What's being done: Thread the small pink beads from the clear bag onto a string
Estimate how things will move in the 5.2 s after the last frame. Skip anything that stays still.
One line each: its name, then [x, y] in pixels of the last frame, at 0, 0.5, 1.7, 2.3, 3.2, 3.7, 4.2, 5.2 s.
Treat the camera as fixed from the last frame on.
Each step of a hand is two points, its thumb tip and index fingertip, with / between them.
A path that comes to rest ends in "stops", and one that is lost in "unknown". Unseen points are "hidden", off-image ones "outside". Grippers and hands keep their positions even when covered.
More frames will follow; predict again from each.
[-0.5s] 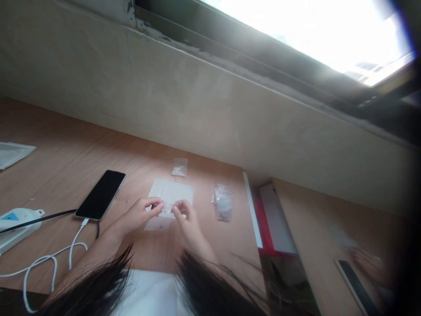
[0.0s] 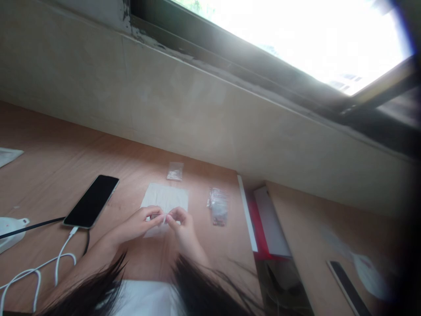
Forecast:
small clear zip bag: [158, 228] [180, 226] [220, 220] stops
small clear zip bag: [175, 171] [175, 171] [176, 170] [165, 209] [158, 219] [158, 224] [159, 222] [156, 216]
left hand: [164, 214]/[165, 221] [161, 209]/[162, 214] [148, 209]/[150, 212] [156, 209]/[157, 215] [163, 218]/[154, 223] [164, 220]/[161, 225] [165, 218]/[161, 226] [157, 214]/[160, 206]
right hand: [168, 215]/[169, 220] [190, 217]/[189, 218] [182, 178]/[178, 178] [178, 207]/[176, 211] [156, 215]/[159, 221] [160, 216]/[160, 222] [161, 214]/[160, 222] [159, 218]/[158, 227]

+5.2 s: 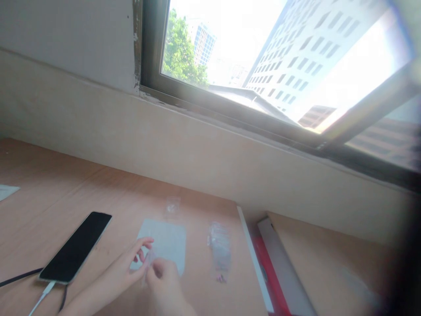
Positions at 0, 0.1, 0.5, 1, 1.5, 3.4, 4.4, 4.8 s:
small clear zip bag: [146, 265] [145, 266] [150, 267] [139, 268] [130, 263] hidden [131, 256] [130, 257]
left hand: [148, 261]/[153, 250] [148, 263]/[155, 239] [146, 274]/[158, 252] [145, 287]/[150, 257] [135, 271]/[140, 249] unknown
right hand: [150, 266]/[148, 279] [149, 269]/[146, 281] [163, 268]/[163, 278] [155, 268]/[152, 281] [154, 264]/[155, 262] [154, 245]/[152, 246] [152, 247]/[151, 249] [148, 251]/[150, 250]

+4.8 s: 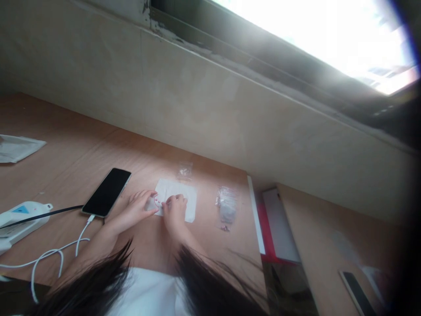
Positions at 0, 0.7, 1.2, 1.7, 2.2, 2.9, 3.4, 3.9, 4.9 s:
small clear zip bag: [152, 205] [153, 205] [160, 205] [163, 209] [165, 207] [168, 208] [170, 212] [170, 219] [226, 221]
left hand: [157, 208]/[157, 195] [158, 208]/[158, 196] [166, 206]/[166, 191] [163, 196]/[163, 197] [164, 195]/[164, 198] [166, 196]/[164, 199] [170, 203]/[169, 207] [173, 208]/[173, 213] [153, 206]/[153, 208]
right hand: [166, 203]/[167, 202] [169, 197]/[168, 197] [170, 203]/[169, 203] [176, 204]/[173, 201] [178, 204]/[176, 202] [182, 201]/[181, 203] [179, 204]/[179, 207] [177, 208]/[178, 210] [226, 223]/[230, 224]

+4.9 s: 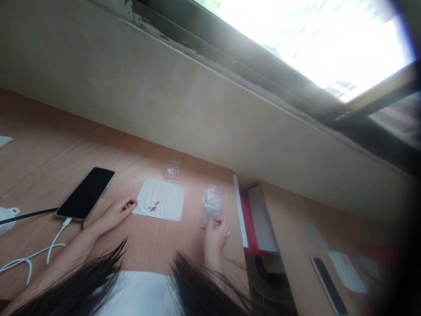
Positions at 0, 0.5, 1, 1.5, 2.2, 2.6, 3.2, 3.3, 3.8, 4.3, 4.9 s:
small clear zip bag: [210, 218] [211, 202] [210, 212] stops
small clear zip bag: [173, 169] [173, 169] [169, 168] [147, 195] [157, 211] [147, 208] [150, 210] [151, 210] [144, 206] [140, 202] [139, 203]
left hand: [137, 205]/[137, 208] [135, 205]/[137, 207] [138, 204]/[140, 206] [138, 202]/[142, 198] [148, 211]/[145, 210] [156, 214]/[147, 215] [149, 203]/[142, 207] [148, 203]/[147, 202] [153, 212]/[157, 193] [149, 209]/[147, 196] [149, 209]/[145, 197]
right hand: [212, 220]/[215, 220] [206, 208]/[205, 207] [174, 180]/[171, 178] [158, 195]/[158, 197] [172, 210]/[175, 207] [154, 211]/[154, 215] [162, 211]/[162, 216] [160, 209]/[160, 214] [162, 204]/[159, 207] [161, 204]/[158, 203] [156, 199]/[159, 202]

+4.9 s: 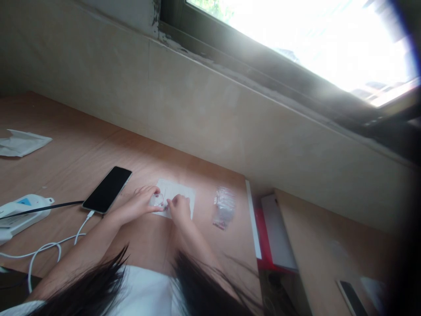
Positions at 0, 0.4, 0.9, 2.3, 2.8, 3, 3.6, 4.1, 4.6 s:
small pink beads: [165, 208] hidden hidden hidden [162, 200] [162, 200] [160, 200] [159, 199] hidden
right hand: [169, 200]/[172, 203] [171, 202]/[172, 205] [169, 202]/[172, 200] [168, 203]/[168, 203] [168, 199]/[167, 200] [172, 202]/[171, 200] [168, 211]/[166, 211] [165, 201]/[165, 199] [166, 203]/[164, 205]

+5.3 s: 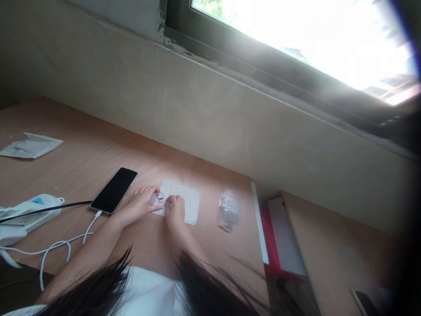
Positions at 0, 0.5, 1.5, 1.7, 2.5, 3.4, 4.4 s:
small clear zip bag: [157, 199] [160, 203] [173, 212] [175, 210] [178, 218] [177, 222] [231, 221]
small pink beads: hidden [163, 199] [165, 222] [170, 214] hidden [175, 230] [227, 231]
left hand: [163, 205]/[160, 195] [167, 205]/[165, 197] [175, 202]/[174, 203] [175, 200]/[174, 202] [179, 206]/[177, 210] [180, 209]/[175, 216] [174, 206]/[171, 212]
right hand: [169, 203]/[167, 204] [167, 200]/[165, 200] [186, 206]/[185, 201] [187, 206]/[186, 209] [184, 210]/[185, 213] [185, 211]/[184, 216] [232, 224]/[232, 228]

